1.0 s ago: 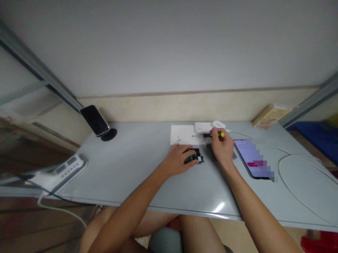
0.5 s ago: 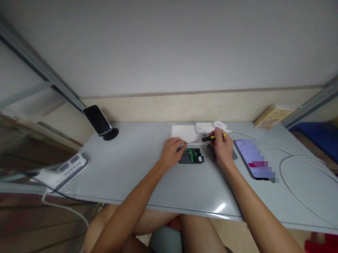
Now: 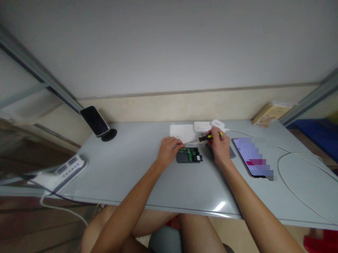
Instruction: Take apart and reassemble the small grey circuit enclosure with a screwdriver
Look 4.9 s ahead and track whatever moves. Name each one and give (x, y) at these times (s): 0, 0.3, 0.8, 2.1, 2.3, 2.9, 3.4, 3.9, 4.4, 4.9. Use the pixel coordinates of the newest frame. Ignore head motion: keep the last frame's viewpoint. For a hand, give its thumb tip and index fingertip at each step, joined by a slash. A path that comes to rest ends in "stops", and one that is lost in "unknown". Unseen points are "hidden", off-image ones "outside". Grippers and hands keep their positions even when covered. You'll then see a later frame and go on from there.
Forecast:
black and yellow screwdriver: (204, 138) (203, 138) (202, 140) (198, 143) (192, 142) (180, 135) (182, 134) (190, 135) (186, 137) (190, 138)
left hand: (184, 145)/(182, 146) (183, 144)/(183, 147) (178, 139)/(180, 146) (182, 142)/(182, 150) (182, 142)/(182, 151) (181, 142)/(179, 152) (181, 142)/(180, 151) stops
right hand: (212, 126)/(207, 135) (209, 127)/(206, 133) (204, 130)/(205, 137) (197, 134)/(199, 140) (188, 136)/(191, 139) (172, 132)/(179, 135) (175, 127)/(181, 132) (185, 131)/(189, 122) (190, 126)/(188, 129) (193, 126)/(194, 129)

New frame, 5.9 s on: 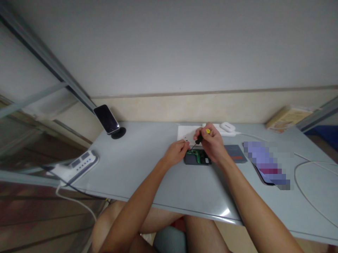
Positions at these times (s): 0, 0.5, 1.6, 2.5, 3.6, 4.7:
black and yellow screwdriver: (199, 140) (200, 140) (201, 136) (227, 161) (231, 139) (205, 138)
grey vented enclosure cover: (234, 154) (234, 154) (234, 154) (219, 160) (199, 159) (193, 148)
left hand: (190, 142)/(191, 150) (190, 142)/(191, 151) (190, 143)/(191, 150) (193, 170)/(195, 146) (191, 159)/(191, 154) (184, 137)/(185, 134)
right hand: (202, 128)/(204, 131) (206, 127)/(206, 131) (204, 125)/(203, 121) (229, 165)/(218, 155) (253, 128)/(235, 136) (208, 135)/(206, 138)

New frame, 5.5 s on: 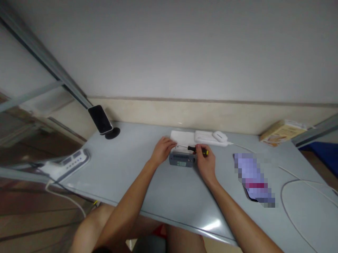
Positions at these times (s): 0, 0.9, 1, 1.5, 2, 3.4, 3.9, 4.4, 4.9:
black and yellow screwdriver: (193, 148) (193, 150) (193, 149) (224, 149) (219, 155) (198, 141) stops
left hand: (176, 145)/(178, 145) (177, 146)/(175, 147) (176, 146)/(176, 147) (174, 143)/(179, 144) (188, 163)/(192, 158) (171, 152)/(178, 145) (175, 148)/(178, 147) stops
right hand: (197, 144)/(195, 148) (198, 144)/(197, 148) (197, 145)/(198, 146) (238, 142)/(234, 146) (230, 143)/(229, 148) (204, 136)/(207, 136) stops

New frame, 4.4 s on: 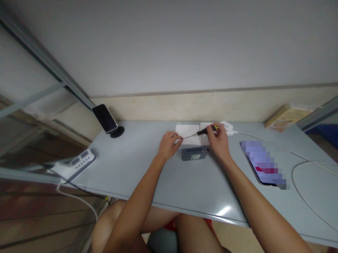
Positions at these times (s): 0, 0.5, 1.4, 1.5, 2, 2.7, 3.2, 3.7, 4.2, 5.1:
black and yellow screwdriver: (202, 131) (203, 132) (204, 132) (204, 132) (203, 132) (210, 133) (207, 137) (206, 138) (198, 140) (210, 130)
left hand: (182, 140)/(183, 139) (181, 140)/(182, 139) (184, 141)/(184, 142) (184, 141)/(184, 142) (183, 141)/(183, 140) (177, 135)/(179, 136) (186, 153)/(190, 143) (186, 154)/(190, 144) (185, 155)/(190, 144) (193, 151)/(193, 147)
right hand: (207, 126)/(210, 126) (208, 126)/(211, 126) (209, 125)/(211, 125) (209, 125)/(211, 126) (208, 125)/(211, 126) (216, 123)/(218, 124) (211, 128)/(214, 127) (209, 131)/(211, 127) (203, 139)/(198, 128) (216, 121)/(220, 128)

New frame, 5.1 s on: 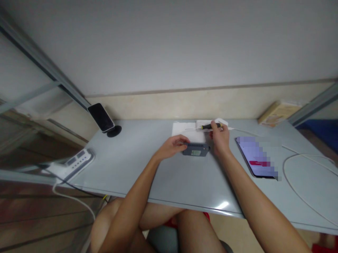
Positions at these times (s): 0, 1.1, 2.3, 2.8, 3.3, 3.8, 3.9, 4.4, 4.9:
black and yellow screwdriver: (206, 126) (198, 130) (202, 126) (202, 126) (201, 127) (201, 127) (201, 126) (202, 129) (189, 125)
grey enclosure base with circuit board: (195, 150) (198, 157) (189, 145) stops
grey vented enclosure cover: (195, 145) (197, 164) (189, 143) stops
left hand: (189, 147)/(190, 143) (193, 169)/(197, 150) (181, 134)/(181, 133) (178, 133)/(180, 132) (178, 134)/(181, 134) (179, 134)/(182, 134) (179, 133)/(181, 131) (181, 137)/(182, 137) (182, 139)/(182, 137)
right hand: (211, 118)/(216, 124) (200, 125)/(206, 125) (207, 119)/(212, 122) (208, 119)/(212, 122) (206, 120)/(212, 122) (205, 121)/(212, 121) (205, 121)/(213, 120) (204, 123)/(212, 121) (190, 124)/(186, 111)

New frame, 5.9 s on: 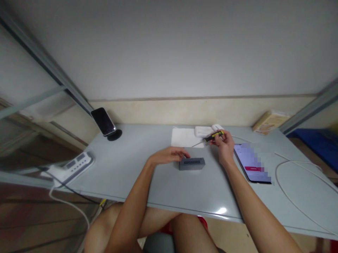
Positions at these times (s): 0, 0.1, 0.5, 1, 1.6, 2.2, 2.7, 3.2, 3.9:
black and yellow screwdriver: (209, 138) (208, 138) (200, 140) (211, 133) (207, 135) (206, 135) (211, 134) stops
grey enclosure base with circuit board: (192, 164) (192, 166) (192, 167) (183, 149) stops
grey vented enclosure cover: (192, 163) (192, 164) (192, 165) (183, 147) stops
left hand: (185, 161)/(189, 158) (184, 163)/(188, 159) (187, 179)/(195, 162) (181, 151)/(183, 144) (186, 143)/(186, 142) (186, 142)/(184, 144) (187, 145)/(186, 140) (187, 145)/(187, 143) (187, 146)/(190, 144)
right hand: (213, 135)/(217, 131) (213, 135)/(216, 131) (204, 137)/(207, 133) (220, 131)/(221, 129) (216, 132)/(216, 130) (216, 132)/(216, 130) (221, 131)/(224, 127) (217, 133)/(221, 126) (215, 135)/(222, 127)

